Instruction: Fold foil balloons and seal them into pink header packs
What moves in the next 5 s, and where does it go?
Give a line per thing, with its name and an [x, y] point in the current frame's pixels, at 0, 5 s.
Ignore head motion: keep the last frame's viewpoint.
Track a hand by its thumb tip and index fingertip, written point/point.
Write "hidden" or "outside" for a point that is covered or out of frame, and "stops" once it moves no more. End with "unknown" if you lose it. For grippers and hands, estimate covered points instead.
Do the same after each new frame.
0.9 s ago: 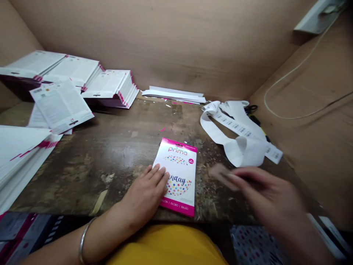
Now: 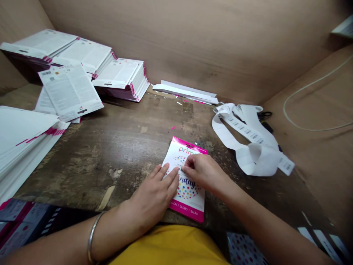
pink and white balloon pack bundle: [120, 74] [126, 65]
left hand: [173, 190]/[180, 177] [136, 71]/[133, 67]

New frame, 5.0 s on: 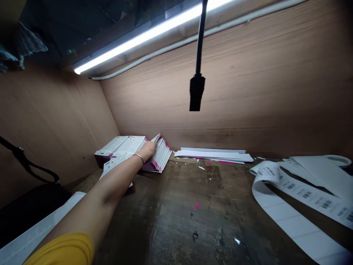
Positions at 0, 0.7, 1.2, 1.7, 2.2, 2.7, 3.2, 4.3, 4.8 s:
pink and white balloon pack bundle: [155, 141] [153, 126] outside [218, 264] outside outside outside hidden hidden
white paper band strip: hidden hidden hidden hidden hidden hidden hidden [213, 152] [214, 191]
left hand: [158, 149]/[157, 146] [159, 137]/[157, 130] outside outside/[147, 196] outside outside outside [194, 155]/[192, 152] unknown

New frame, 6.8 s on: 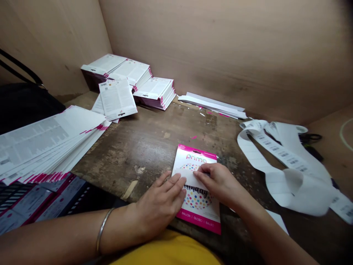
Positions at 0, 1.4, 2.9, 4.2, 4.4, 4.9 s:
pink and white balloon pack bundle: [196, 188] [194, 183] [193, 184] [203, 187] [203, 184] [200, 189]
white paper band strip: [259, 213] [259, 213] [237, 179] [173, 160] [175, 154] [191, 170]
left hand: [181, 202]/[187, 192] [178, 201]/[186, 191] [190, 177]/[184, 161] [181, 163]/[179, 161] [182, 159]/[181, 157] [184, 174]/[184, 179]
right hand: [195, 172]/[199, 182] [189, 202]/[186, 181] [218, 190]/[216, 173] [222, 188]/[210, 175] [220, 185]/[208, 173] [221, 188]/[213, 179]

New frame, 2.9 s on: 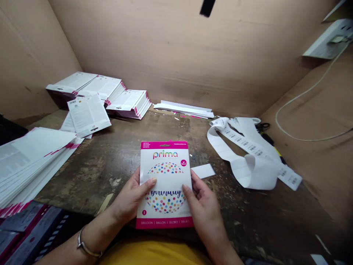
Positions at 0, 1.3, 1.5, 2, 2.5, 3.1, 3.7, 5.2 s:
pink and white balloon pack bundle: [165, 185] [178, 186] [178, 184] [175, 189] [171, 185] stops
white paper band strip: [200, 172] [147, 166] [148, 160] [166, 172] [161, 168] [166, 171] [166, 174] [171, 178]
left hand: [158, 179]/[155, 165] [153, 167]/[152, 166] [153, 164]/[153, 162] [158, 177]/[160, 182] [156, 170]/[160, 170] [161, 175]/[163, 175] [161, 176]/[163, 176] [155, 196]/[167, 186]
right hand: [183, 185]/[185, 170] [189, 183]/[184, 174] [187, 180]/[181, 172] [188, 183]/[185, 177] [176, 207]/[175, 184] [159, 205]/[161, 177] [169, 213]/[169, 183] [315, 234]/[303, 230]

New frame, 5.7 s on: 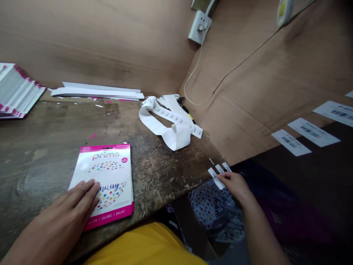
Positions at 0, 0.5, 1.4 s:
small white barcode sticker: [216, 178] [185, 178] [99, 179]
left hand: [79, 213]/[101, 195] [94, 205]/[97, 188] [90, 206]/[95, 190]

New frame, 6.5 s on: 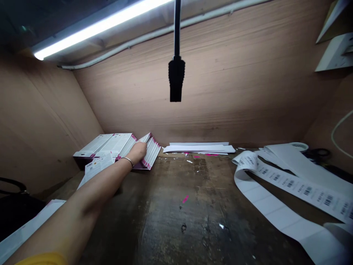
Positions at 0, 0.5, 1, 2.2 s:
pink and white balloon pack bundle: [143, 141] [143, 142] [182, 193] outside
left hand: [148, 150]/[146, 147] [148, 149]/[146, 145] [162, 188]/[179, 179] outside

